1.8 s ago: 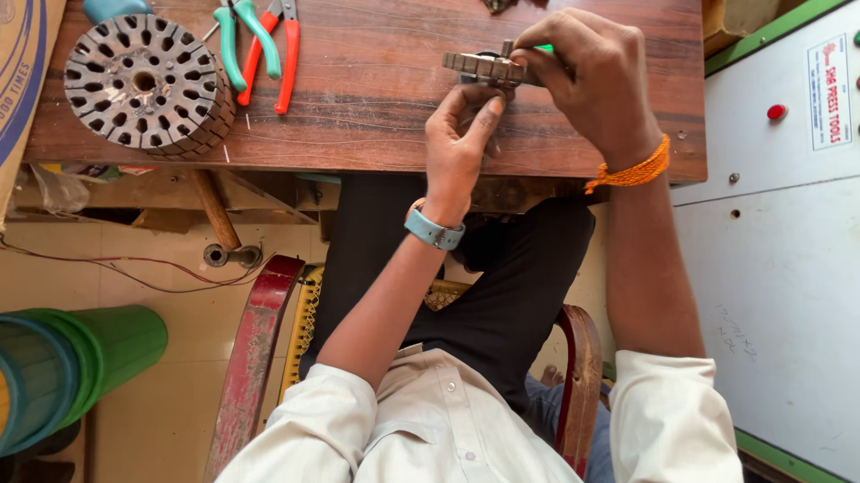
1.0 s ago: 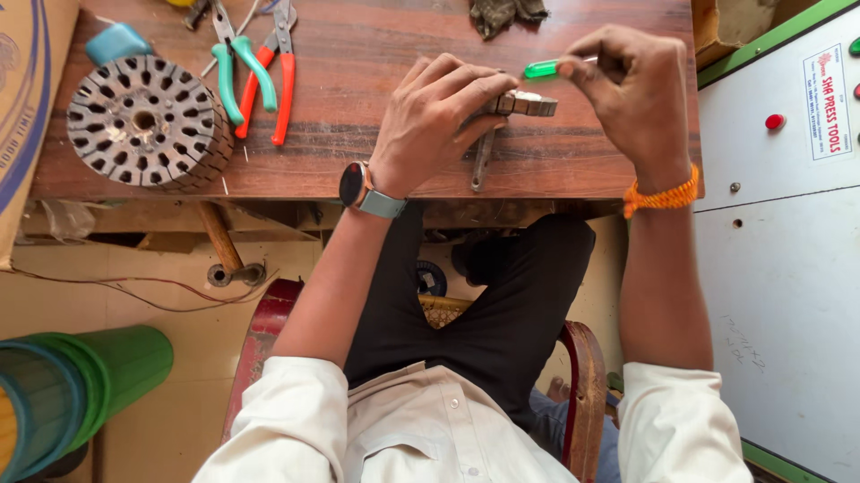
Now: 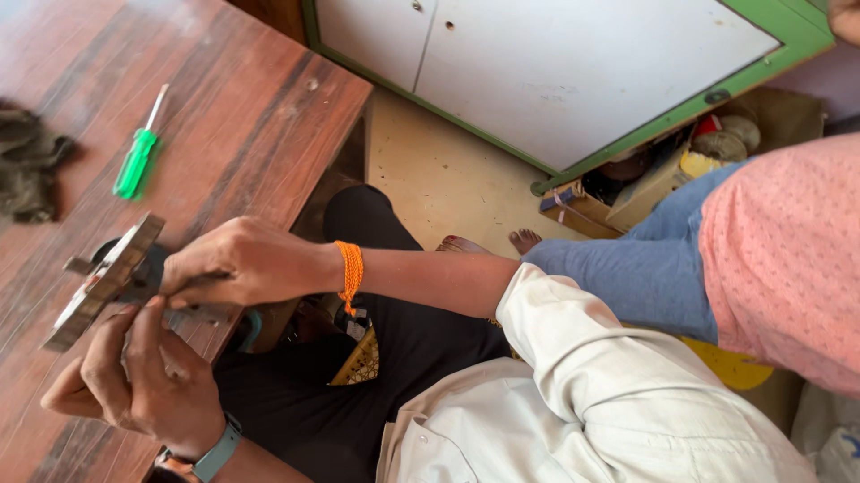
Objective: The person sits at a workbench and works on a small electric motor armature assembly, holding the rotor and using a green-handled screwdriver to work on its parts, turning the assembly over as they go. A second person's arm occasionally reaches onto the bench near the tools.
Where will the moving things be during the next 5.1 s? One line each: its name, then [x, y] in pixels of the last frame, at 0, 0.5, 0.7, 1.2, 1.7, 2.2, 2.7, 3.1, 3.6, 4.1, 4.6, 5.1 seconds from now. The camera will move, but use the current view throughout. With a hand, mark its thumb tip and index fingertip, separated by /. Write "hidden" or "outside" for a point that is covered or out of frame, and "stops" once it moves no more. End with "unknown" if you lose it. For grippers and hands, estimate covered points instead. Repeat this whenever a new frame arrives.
slotted metal armature disc with shaft: [105, 282] [125, 259] [125, 269] [141, 245] [134, 251] [139, 245] [139, 243] [135, 243] [126, 251] [127, 247] [128, 251] [134, 246]
left hand: [156, 329]/[156, 309] [180, 291]/[173, 290] [167, 286]/[161, 278] [163, 267]/[164, 255] [162, 251]/[99, 233] [165, 251]/[106, 234] [166, 250]/[109, 231] [166, 264]/[114, 238] [193, 269]/[177, 270] [169, 264]/[169, 261] [170, 252]/[112, 248] [154, 248]/[107, 235]
right hand: [184, 310]/[161, 294] [213, 277]/[207, 273] [132, 250]/[134, 250] unknown

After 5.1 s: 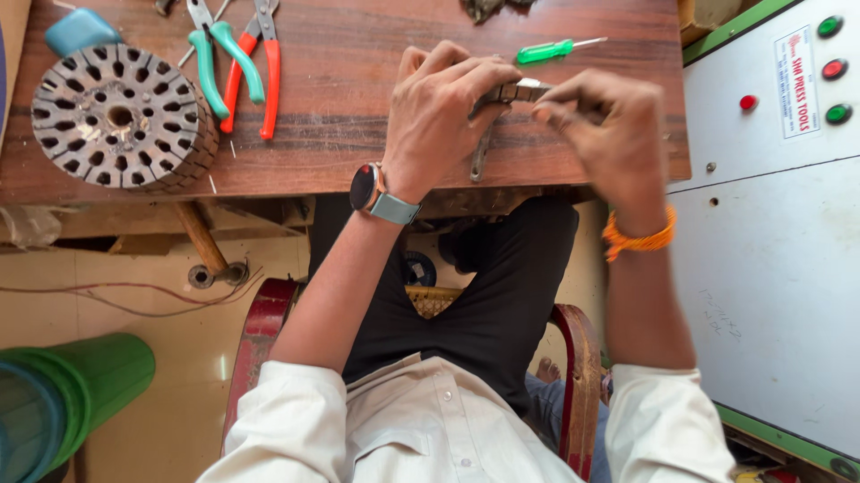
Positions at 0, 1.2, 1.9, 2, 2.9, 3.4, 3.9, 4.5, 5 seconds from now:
slotted metal armature disc with shaft: [505, 91] [485, 84] [507, 91] [505, 91] [495, 88] [487, 87] [498, 85] [507, 93] [510, 92]
left hand: [504, 104]/[514, 71] [495, 119]/[490, 122] [520, 104]/[526, 55] [515, 105]/[522, 60] [490, 144]/[515, 125] [493, 121]/[491, 116] [490, 100]/[486, 94] [515, 114]/[508, 76] [514, 109]/[520, 70]
right hand: [541, 108]/[545, 101] [516, 70]/[527, 73] [553, 39]/[561, 38] [563, 48]/[572, 45] [501, 166]/[505, 157] [521, 80]/[536, 78] [545, 20]/[542, 25] [573, 82]/[598, 86] [523, 135]/[522, 135]

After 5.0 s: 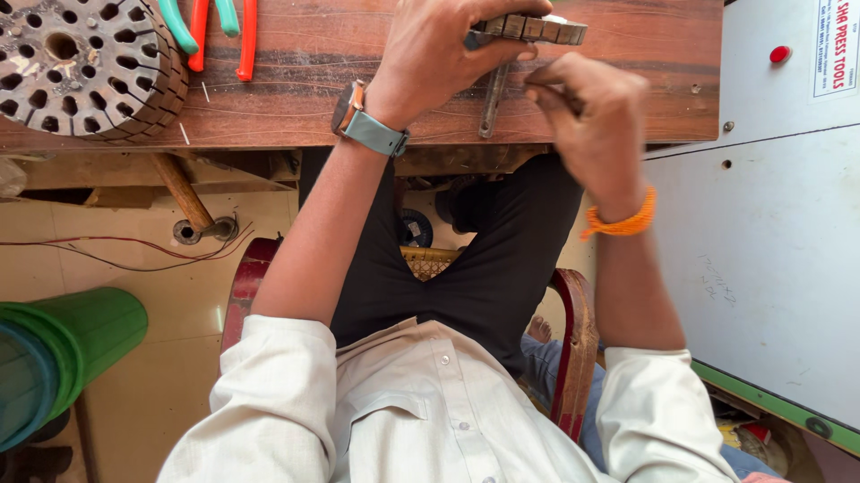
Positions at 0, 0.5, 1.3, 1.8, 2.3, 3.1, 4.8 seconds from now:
left hand: [528, 50]/[537, 2] [507, 89]/[515, 71] [511, 51]/[504, 36] [525, 52]/[545, 10] [531, 50]/[546, 9] [516, 56]/outside [524, 49]/outside
right hand: [536, 81]/[535, 81] [530, 122]/[533, 116] unknown

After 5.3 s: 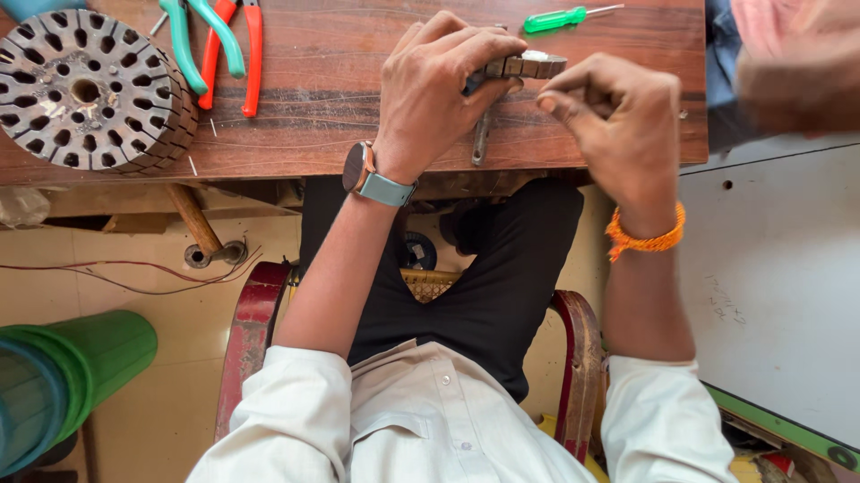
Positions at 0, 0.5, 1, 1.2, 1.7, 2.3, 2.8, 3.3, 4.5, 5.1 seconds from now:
slotted metal armature disc with shaft: [511, 66] [506, 61] [493, 60] [493, 60] [498, 58] [507, 61] [508, 66] [508, 63] [498, 57] [510, 61]
left hand: [511, 84]/[518, 42] [500, 86]/[521, 33] [493, 127]/[496, 111] [496, 111]/[492, 102] [500, 93]/[496, 92] [507, 89]/[500, 58] [508, 84]/[514, 40] [499, 86]/[519, 39] [497, 79]/[490, 77] [516, 78]/[524, 41]
right hand: [548, 90]/[554, 82] [504, 109]/[507, 97] [526, 157]/[529, 147] [541, 100]/[547, 96] [543, 16]/[540, 15] outside [570, 78]/[576, 71] [515, 117]/[513, 113] [529, 3]/outside [585, 48]/[595, 43]

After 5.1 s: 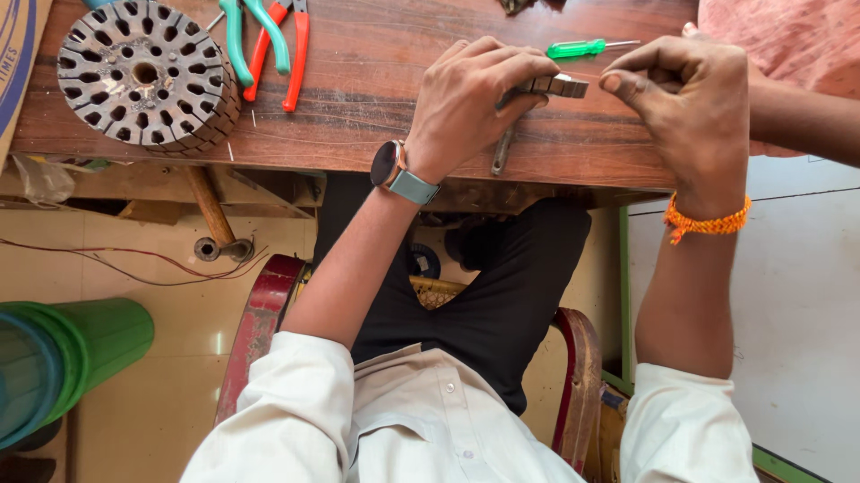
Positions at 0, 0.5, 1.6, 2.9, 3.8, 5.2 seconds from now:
slotted metal armature disc with shaft: [535, 83] [533, 84] [516, 77] [539, 81] [535, 78] [520, 78]
left hand: [539, 99]/[550, 66] [542, 96]/[548, 66] [515, 117]/[512, 112] [541, 95]/[548, 64] [536, 98]/[547, 64] [525, 112]/[530, 105]
right hand: [607, 76]/[616, 72] [578, 95]/[583, 93] [557, 61]/[567, 62] [562, 113]/[568, 114] [540, 148]/[533, 133] [558, 72]/[566, 74]

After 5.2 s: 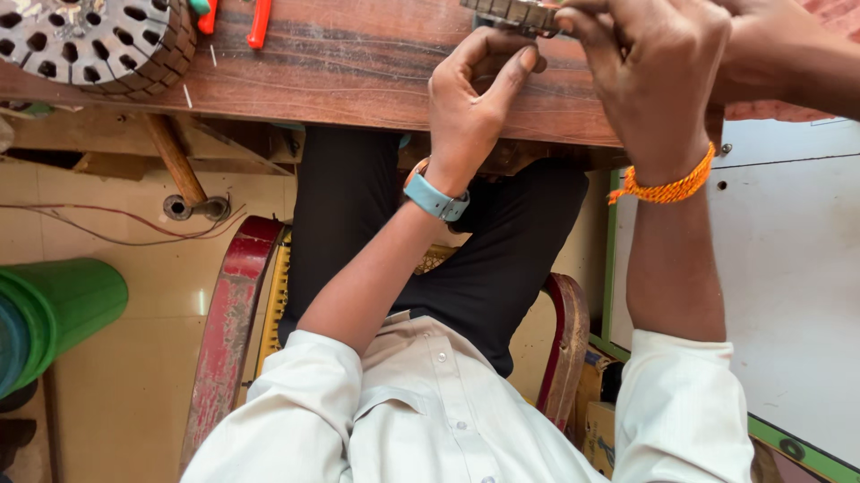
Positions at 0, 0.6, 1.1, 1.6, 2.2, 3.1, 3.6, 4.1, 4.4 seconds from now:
slotted metal armature disc with shaft: [524, 15] [535, 17] [540, 23] [531, 24] [539, 27] [509, 18] [527, 18] [539, 23] [533, 22]
left hand: [527, 56]/[533, 48] [529, 43]/[518, 31] [542, 47]/outside [535, 43]/outside [532, 48]/outside [518, 68]/[519, 60] [522, 41]/[516, 42] [545, 41]/outside [550, 43]/outside

